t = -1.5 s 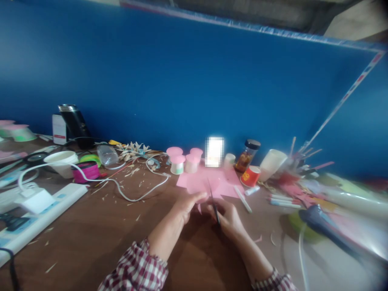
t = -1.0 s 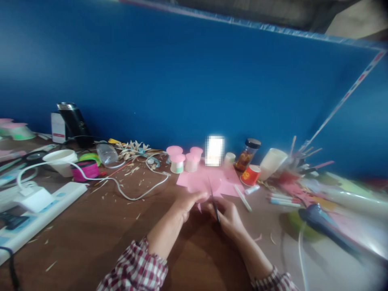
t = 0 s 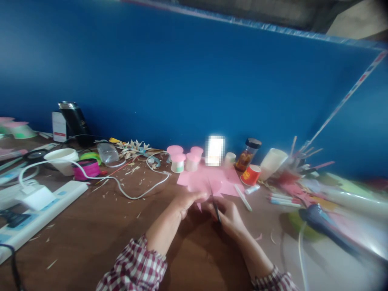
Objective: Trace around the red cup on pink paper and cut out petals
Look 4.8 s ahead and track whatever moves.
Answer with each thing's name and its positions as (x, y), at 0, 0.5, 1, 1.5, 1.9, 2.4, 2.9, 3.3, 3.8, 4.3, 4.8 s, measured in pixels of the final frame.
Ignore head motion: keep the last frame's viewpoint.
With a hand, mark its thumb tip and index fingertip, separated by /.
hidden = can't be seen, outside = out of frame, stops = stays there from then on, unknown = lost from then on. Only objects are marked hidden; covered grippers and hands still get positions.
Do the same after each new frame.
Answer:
right hand: (208, 207)/(205, 203) (209, 206)/(205, 204) (209, 206)/(206, 204) (208, 207)/(206, 205) (208, 205)/(208, 209) (208, 206)/(207, 208) (209, 206)/(206, 205) (208, 207)/(206, 206) (208, 206)/(210, 210) (208, 206)/(208, 208) (208, 206)/(207, 208)

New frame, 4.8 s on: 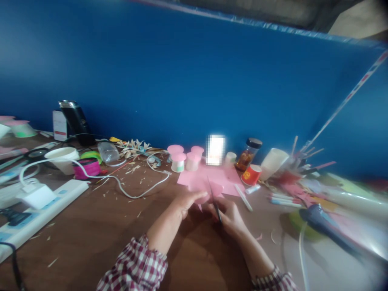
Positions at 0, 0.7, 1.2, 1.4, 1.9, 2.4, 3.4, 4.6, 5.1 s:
left hand: (208, 191)/(205, 192) (210, 192)/(207, 191) (209, 191)/(207, 190) (208, 189)/(205, 187) (208, 190)/(203, 184) (207, 190)/(206, 192) stops

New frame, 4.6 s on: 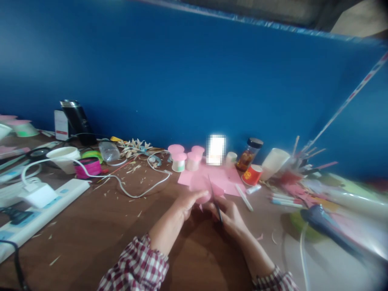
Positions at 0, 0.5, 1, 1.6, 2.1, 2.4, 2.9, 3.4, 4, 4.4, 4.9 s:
black-handled scissors: (215, 200) (215, 200) (217, 199) (226, 195) (230, 192) (232, 192) (226, 192) (220, 193) (216, 195) stops
round pink paper cutout: (205, 185) (203, 185) (201, 187) (208, 192) (216, 186) (216, 184) (207, 179) (201, 178) (203, 182) stops
left hand: (208, 190)/(207, 192) (208, 190)/(206, 193) (207, 189)/(205, 188) (217, 200)/(213, 190) (224, 194)/(219, 196) (223, 189)/(219, 191) (212, 184)/(209, 185) (207, 181)/(202, 186) (210, 184)/(207, 186) stops
right hand: (210, 206)/(210, 210) (209, 204)/(209, 209) (210, 203)/(209, 196) (216, 200)/(218, 188) (221, 194)/(222, 192) (223, 191)/(224, 188) (218, 195)/(219, 186) (215, 196)/(211, 191) (211, 200)/(207, 200) stops

